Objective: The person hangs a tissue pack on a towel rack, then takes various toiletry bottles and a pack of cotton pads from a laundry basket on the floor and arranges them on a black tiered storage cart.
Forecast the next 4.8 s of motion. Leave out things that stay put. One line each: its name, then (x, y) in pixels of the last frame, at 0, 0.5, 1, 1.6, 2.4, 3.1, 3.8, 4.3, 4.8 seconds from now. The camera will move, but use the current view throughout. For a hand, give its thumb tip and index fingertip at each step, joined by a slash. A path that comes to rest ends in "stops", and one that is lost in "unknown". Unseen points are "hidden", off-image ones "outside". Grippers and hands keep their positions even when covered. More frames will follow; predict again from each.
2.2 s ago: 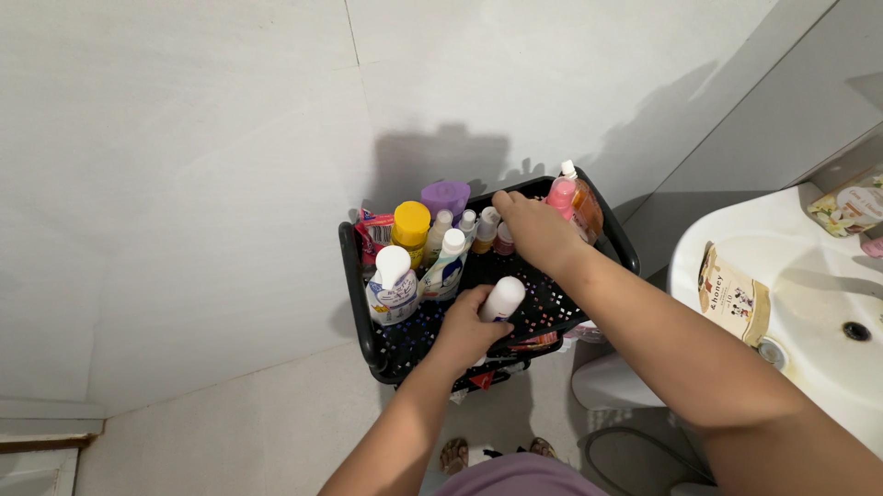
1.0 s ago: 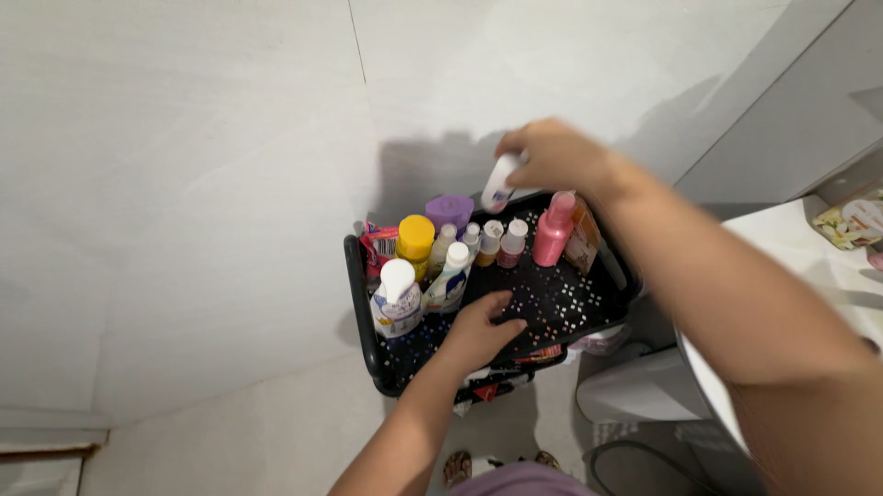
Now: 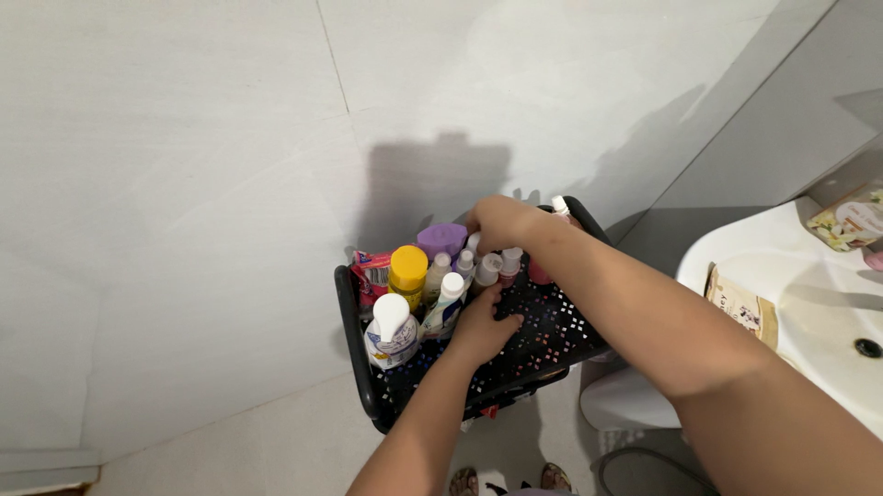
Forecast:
white roll-on deodorant with blue label: (473, 244) (422, 245) stops
white cylindrical bottle: hidden hidden hidden hidden hidden outside outside outside (683, 486)
left hand: (520, 319)/(499, 283) (518, 320)/(502, 283) (516, 324)/(501, 281) outside outside outside outside outside outside
right hand: (482, 253)/(468, 234) (530, 261)/(516, 251) (532, 247)/(509, 216) outside outside outside outside outside outside/(846, 486)

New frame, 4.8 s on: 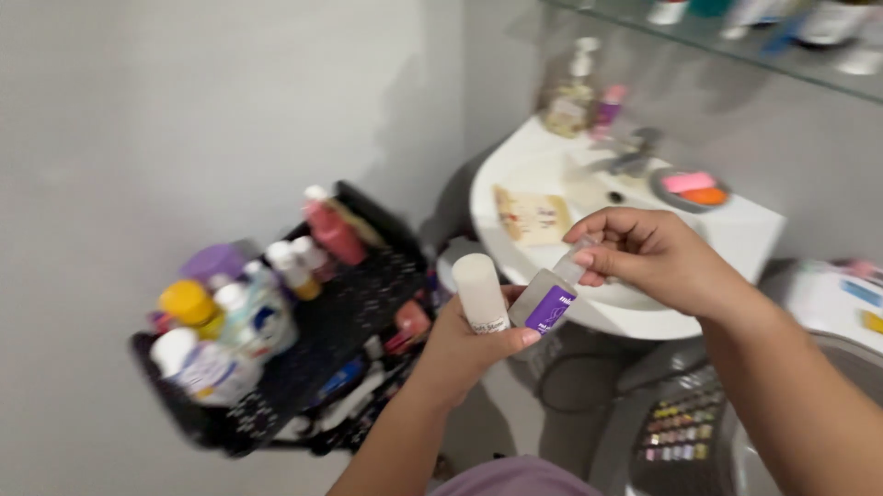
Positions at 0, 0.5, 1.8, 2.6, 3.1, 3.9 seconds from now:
white cylindrical bottle: (480, 293) (327, 302) (346, 308) (339, 298) (338, 297) (307, 303)
clear spray bottle with purple label: (549, 298) (387, 286) (306, 241) (313, 248) stops
left hand: (531, 338)/(528, 298) (368, 320)/(366, 297) (360, 319)/(340, 301) (354, 307)/(331, 291) (359, 312)/(328, 298) (361, 325)/(345, 311)
right hand: (584, 257)/(569, 244) (407, 245)/(391, 237) (311, 235)/(309, 231) (286, 236)/(277, 223) (334, 299)/(316, 278) (320, 300)/(291, 291)

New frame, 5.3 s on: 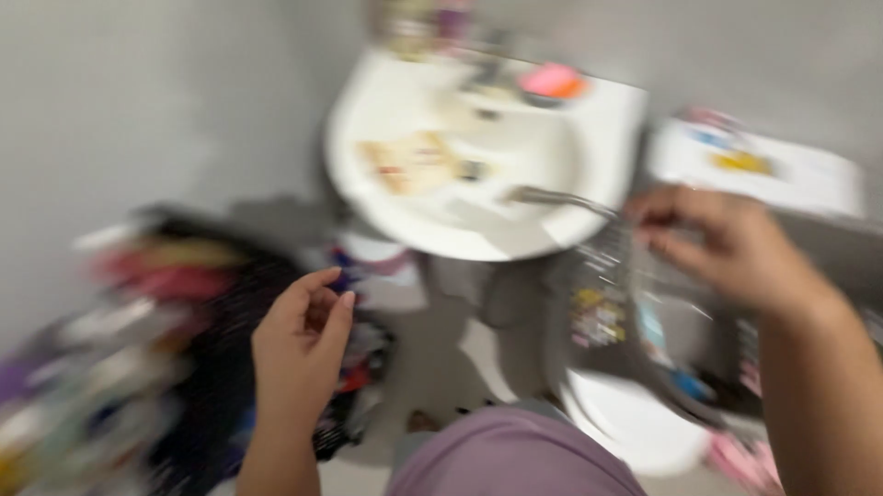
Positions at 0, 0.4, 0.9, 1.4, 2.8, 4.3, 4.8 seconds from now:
dark dropper bottle with white label: hidden hidden hidden hidden (526, 296) (320, 318) (310, 302)
clear dropper bottle of yellow oil: hidden hidden hidden hidden (655, 228) (312, 250) (319, 251)
left hand: (347, 298)/(336, 274) (758, 292)/(770, 265) (703, 340)/(722, 338) (717, 387)/(719, 393) (516, 258)/(545, 254) (289, 319)/(281, 303) (286, 309)/(267, 296)
right hand: (649, 240)/(638, 212) (809, 278)/(812, 257) (725, 392)/(729, 385) (721, 414)/(728, 411) (770, 175)/(731, 151) (267, 268)/(270, 241) (277, 262)/(267, 233)

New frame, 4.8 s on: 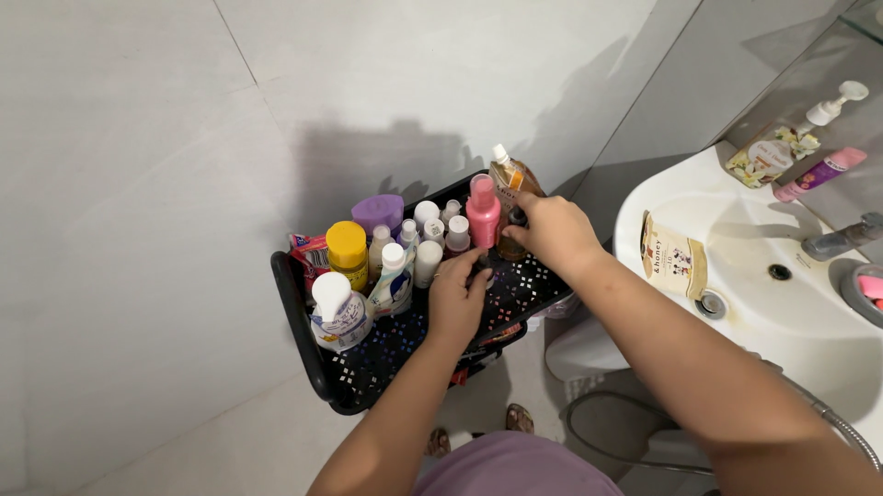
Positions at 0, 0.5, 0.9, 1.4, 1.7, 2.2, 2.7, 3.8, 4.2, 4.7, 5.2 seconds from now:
dark dropper bottle with white label: (481, 273) (492, 273) (509, 276) (492, 249) (475, 249) (475, 240) (475, 240) hidden hidden hidden hidden
left hand: (487, 272)/(482, 250) (489, 270)/(471, 230) (507, 255)/(468, 186) (477, 303)/(473, 287) (489, 289)/(481, 260) (492, 282)/(486, 256) (494, 280)/(488, 252) outside outside outside outside
right hand: (509, 232)/(519, 204) (505, 237)/(504, 210) (514, 245)/(506, 233) (497, 237)/(494, 224) (480, 238)/(474, 232) (465, 194)/(451, 159) (482, 188)/(470, 174) unknown

